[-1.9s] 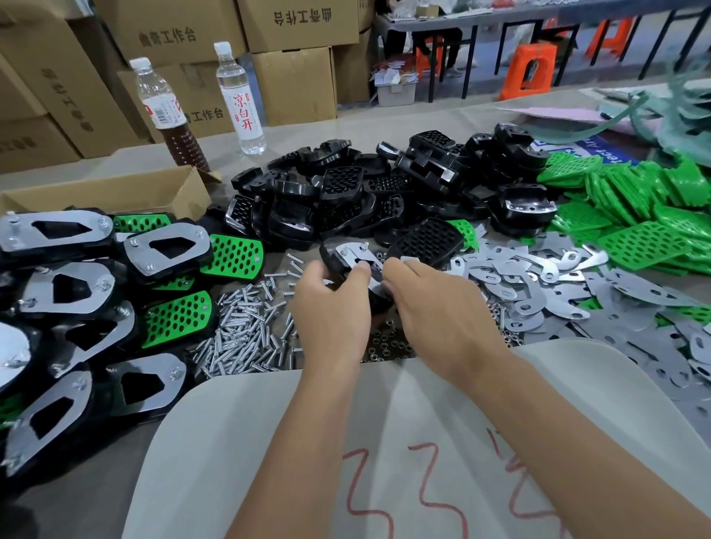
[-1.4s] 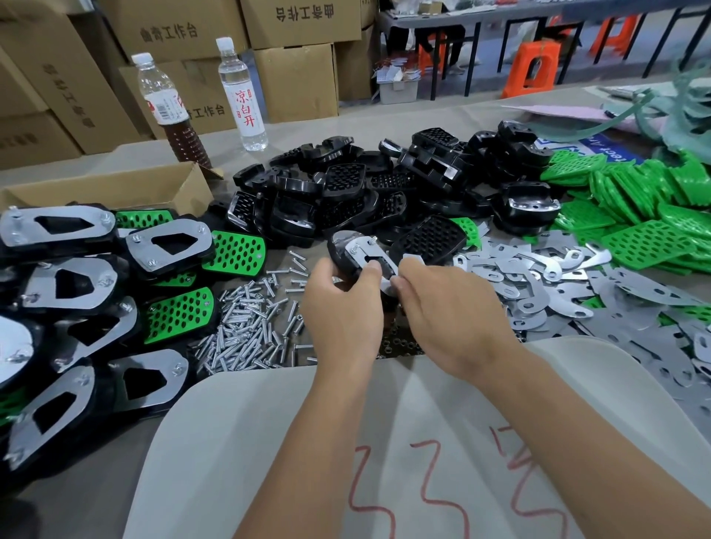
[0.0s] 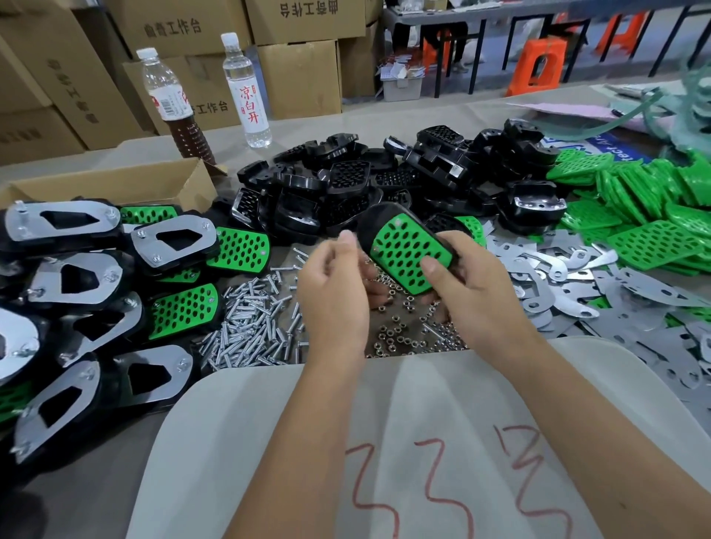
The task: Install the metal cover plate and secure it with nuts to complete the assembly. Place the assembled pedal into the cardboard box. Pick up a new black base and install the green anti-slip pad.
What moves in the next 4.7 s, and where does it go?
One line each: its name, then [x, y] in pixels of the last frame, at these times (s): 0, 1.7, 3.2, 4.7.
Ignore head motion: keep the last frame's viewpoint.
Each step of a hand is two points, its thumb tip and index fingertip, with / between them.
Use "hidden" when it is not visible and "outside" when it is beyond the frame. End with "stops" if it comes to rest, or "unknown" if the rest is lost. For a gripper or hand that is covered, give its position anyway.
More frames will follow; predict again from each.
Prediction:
assembled pedal with green pad and metal plate: [405, 248] [26, 212] hidden [80, 221]
black pedal base: [444, 226] [444, 226] [543, 237] [397, 259]
green perforated anti-slip pad: hidden hidden [644, 228] [432, 244]
left hand: [347, 233]/[367, 261] [94, 185]/[85, 180] [514, 237]/[516, 234] [363, 255]/[376, 234]
right hand: [423, 260]/[420, 254] [172, 217]/[156, 192] [617, 241]/[673, 193] [427, 250]/[446, 211]

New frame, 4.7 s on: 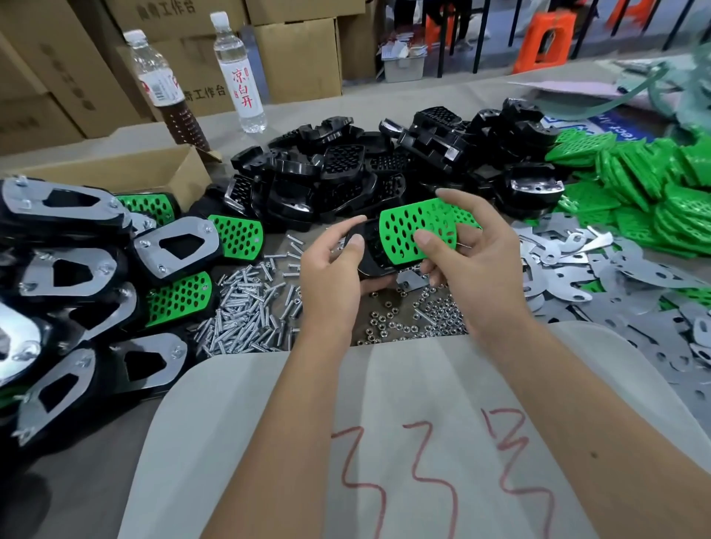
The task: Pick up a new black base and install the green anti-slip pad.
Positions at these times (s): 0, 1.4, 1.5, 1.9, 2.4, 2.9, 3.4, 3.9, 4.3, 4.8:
black pedal base: [389, 244] [391, 250] [393, 250] [388, 242] [389, 255] [395, 258] [386, 256] [381, 251] [384, 251] [386, 260]
green perforated anti-slip pad: [424, 229] [408, 246] [409, 247] [402, 237] [400, 253] [407, 256] [400, 254] [398, 250] [397, 251] [395, 258]
left hand: [355, 241]/[369, 220] [359, 242]/[370, 242] [378, 244]/[371, 242] [383, 248]/[379, 240] [367, 221]/[383, 243] [372, 223]/[391, 246] [374, 224]/[381, 244] [366, 216]/[372, 239] [367, 218]/[375, 240] [366, 228]/[381, 243]
right hand: [418, 235]/[438, 195] [408, 243]/[417, 211] [408, 244]/[425, 215] [401, 236]/[411, 225] [399, 260]/[392, 241] [409, 260]/[400, 240] [414, 249]/[406, 224] [420, 241]/[402, 231] [423, 239]/[411, 233] [420, 249]/[407, 233]

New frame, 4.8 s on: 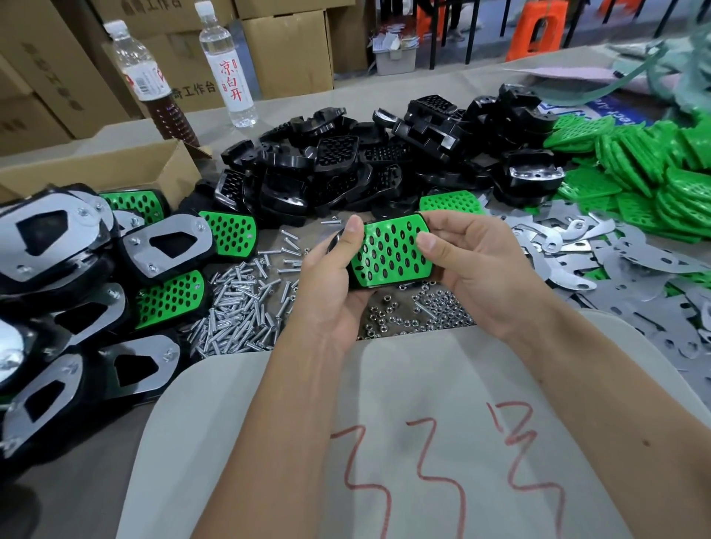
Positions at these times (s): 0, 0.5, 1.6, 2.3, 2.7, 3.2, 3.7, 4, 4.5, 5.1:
black pedal base: [383, 252] [395, 257] [392, 275] [396, 267] [396, 264] [391, 243] [394, 235] [392, 239] [392, 243] [396, 237]
green perforated anti-slip pad: [392, 250] [405, 254] [402, 270] [405, 259] [404, 257] [397, 237] [404, 226] [401, 232] [403, 236] [409, 230]
left hand: [361, 219]/[377, 235] [376, 227]/[380, 221] [388, 250]/[399, 257] [391, 243]/[397, 251] [390, 240]/[394, 251] [378, 207]/[382, 240] [380, 232]/[392, 235] [378, 245]/[381, 238] [370, 262]/[379, 246] [370, 245]/[382, 232]
right hand: [418, 240]/[403, 224] [421, 239]/[414, 219] [414, 255]/[402, 243] [431, 222]/[395, 233] [426, 235]/[403, 224] [425, 237]/[402, 223] [436, 225]/[412, 217] [432, 232]/[411, 224] [432, 232]/[412, 229] [439, 222]/[412, 221]

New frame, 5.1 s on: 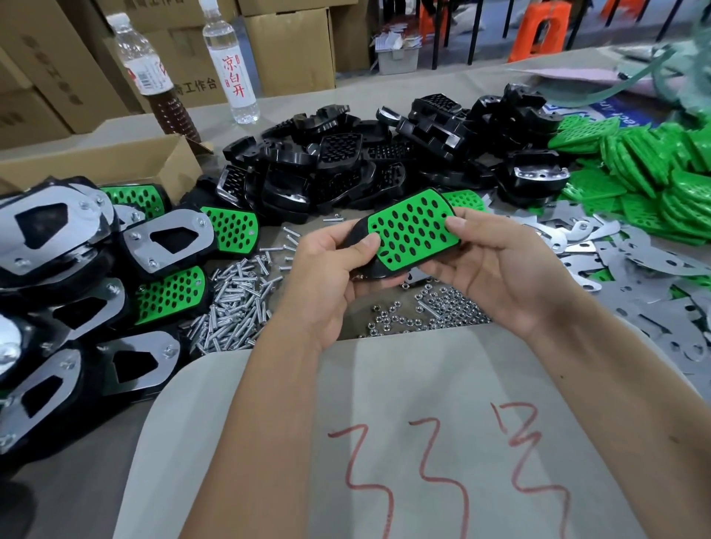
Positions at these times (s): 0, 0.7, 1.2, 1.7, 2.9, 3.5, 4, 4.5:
black pedal base: [400, 236] [383, 242] [385, 257] [389, 228] [353, 251] [382, 261] [394, 250] [365, 234]
green perforated anti-slip pad: [413, 229] [389, 238] [393, 258] [397, 230] [355, 258] [384, 270] [396, 260] [367, 242]
silver screw: hidden hidden hidden hidden hidden [404, 247] [415, 229] [381, 211]
left hand: [374, 243]/[386, 231] [350, 228]/[363, 218] [355, 248]/[364, 246] [367, 228]/[373, 237] [366, 249]/[360, 238] [399, 267]/[382, 257] [411, 252]/[393, 240] [377, 229]/[367, 221]
right hand: [444, 221]/[417, 220] [419, 248]/[394, 241] [419, 268]/[402, 251] [419, 249]/[407, 236] [416, 240]/[417, 250] [418, 247]/[407, 256] [420, 230]/[436, 225] [454, 206]/[455, 207]

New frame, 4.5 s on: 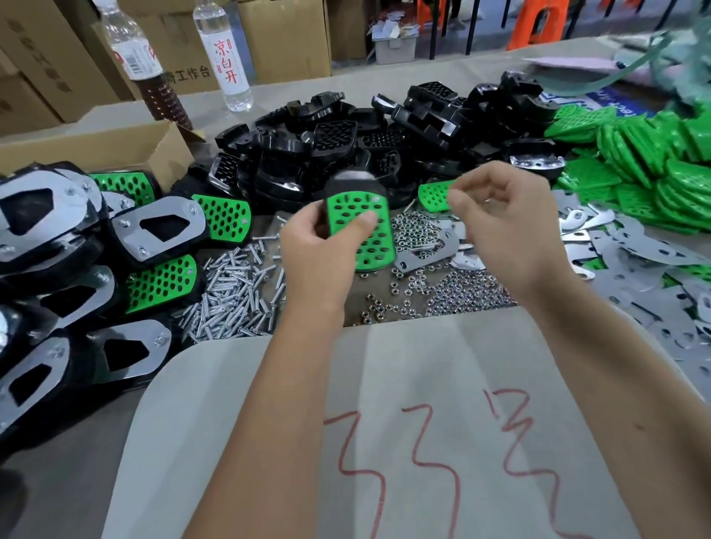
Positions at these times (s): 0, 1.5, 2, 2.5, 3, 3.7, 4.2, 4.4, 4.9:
black pedal base: [359, 222] [403, 235] [394, 233] [401, 235] [341, 220] [332, 225] [341, 223] [347, 213] [350, 219]
green perforated anti-slip pad: [361, 230] [415, 246] [404, 244] [408, 246] [345, 228] [336, 233] [347, 232] [356, 223] [359, 228]
silver screw: [375, 199] hidden hidden hidden hidden hidden hidden [356, 191] [358, 194]
silver screw: hidden hidden hidden hidden [418, 253] [388, 252] [365, 252] hidden hidden
left hand: [371, 217]/[361, 209] [415, 241]/[418, 230] [410, 237]/[412, 225] [416, 242]/[418, 220] [328, 204]/[342, 208] [319, 207]/[326, 213] [329, 204]/[332, 236] [336, 201]/[347, 218] [337, 206]/[349, 217]
right hand: [449, 194]/[450, 195] [417, 194]/[433, 215] [412, 222]/[411, 216] [424, 212]/[419, 211] [427, 212]/[426, 219] [381, 249]/[388, 253] [377, 255]/[372, 261] [385, 245]/[385, 241] [392, 248]/[398, 258]

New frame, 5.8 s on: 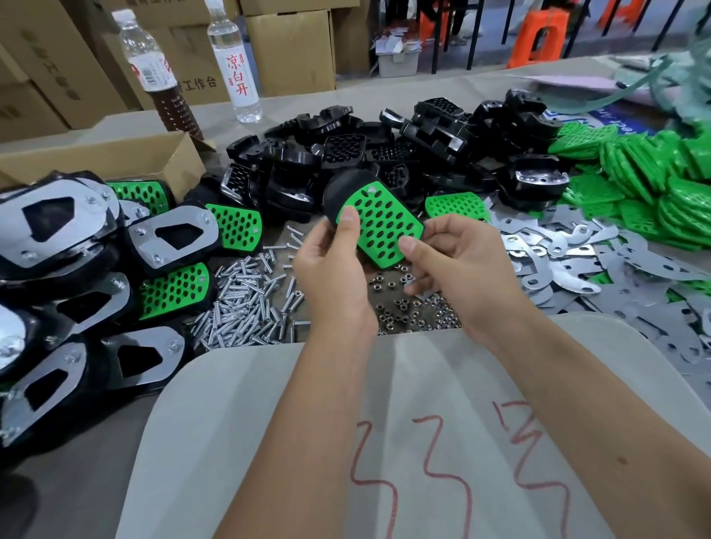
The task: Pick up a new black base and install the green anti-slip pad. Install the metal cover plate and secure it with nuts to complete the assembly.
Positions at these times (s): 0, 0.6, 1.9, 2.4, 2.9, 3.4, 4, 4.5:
black pedal base: [372, 218] [377, 236] [398, 245] [392, 247] [395, 247] [399, 255] [397, 261] [400, 250]
curved metal cover plate: hidden hidden [456, 201] [409, 247] [411, 250] [413, 255] [410, 260] [415, 250]
silver screw: [372, 190] hidden [377, 226] [380, 228] [382, 231] [385, 236] [380, 241] [386, 230]
silver screw: hidden hidden [409, 214] [412, 222] [415, 226] [417, 232] [412, 236] [418, 226]
silver screw: hidden hidden [419, 273] [409, 289] [410, 293] [414, 297] [408, 302] [416, 293]
left hand: [352, 215]/[365, 219] [387, 235]/[391, 228] [405, 253]/[408, 232] [394, 261]/[405, 235] [390, 250]/[404, 232] [413, 274]/[412, 243] [409, 286]/[413, 248] [411, 270]/[411, 239]
right hand: [401, 242]/[414, 242] [417, 272]/[414, 248] [478, 201]/[466, 203] [421, 255]/[424, 249] [421, 255]/[428, 263] [423, 259]/[426, 271] [415, 262]/[430, 276] [424, 252]/[434, 268]

